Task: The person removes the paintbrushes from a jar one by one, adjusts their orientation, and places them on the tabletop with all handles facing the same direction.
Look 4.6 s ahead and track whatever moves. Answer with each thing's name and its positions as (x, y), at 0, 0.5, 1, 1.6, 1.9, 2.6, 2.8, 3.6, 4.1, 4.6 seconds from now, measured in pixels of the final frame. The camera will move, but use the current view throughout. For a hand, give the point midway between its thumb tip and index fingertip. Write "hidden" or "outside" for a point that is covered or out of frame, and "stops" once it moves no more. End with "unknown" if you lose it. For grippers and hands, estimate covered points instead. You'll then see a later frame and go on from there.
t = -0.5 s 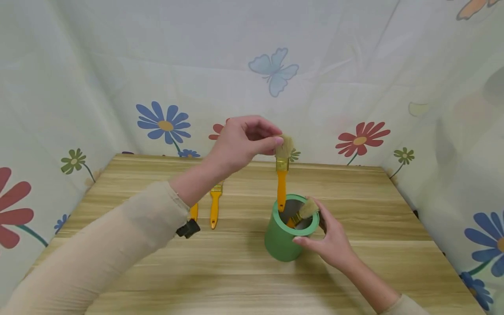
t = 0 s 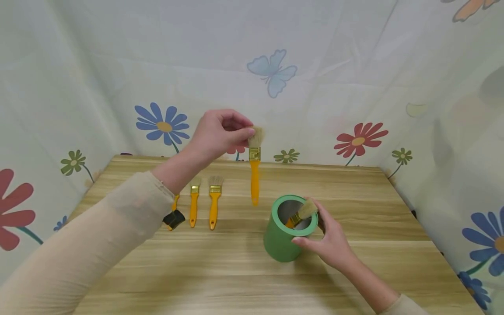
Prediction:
orange-handled paintbrush: hidden (237, 188) (235, 195) (234, 196) (234, 198) (235, 198) (235, 197) (233, 202) stops
left hand: (249, 132) (238, 156) (232, 164) (231, 170) (232, 171) (233, 174) (232, 174) (239, 167) (265, 169) (286, 191)

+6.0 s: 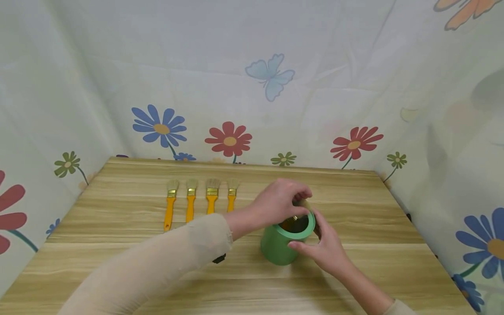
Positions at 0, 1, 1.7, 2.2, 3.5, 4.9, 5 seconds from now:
orange-handled paintbrush: (291, 221) (283, 212) (282, 191) (267, 174) (251, 199) stops
left hand: (304, 205) (294, 191) (283, 155) (261, 135) (249, 169) (253, 175) (252, 175)

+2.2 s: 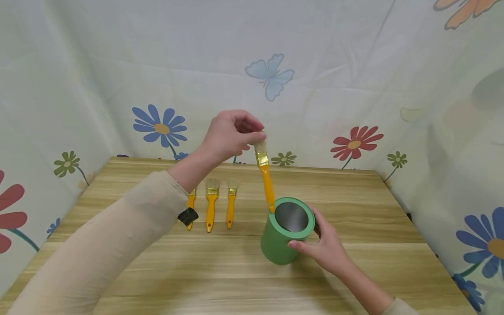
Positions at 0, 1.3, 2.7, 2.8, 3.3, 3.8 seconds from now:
orange-handled paintbrush: (265, 174) (250, 199) stops
left hand: (259, 135) (249, 168) (253, 175) (252, 175) (247, 172) (251, 166)

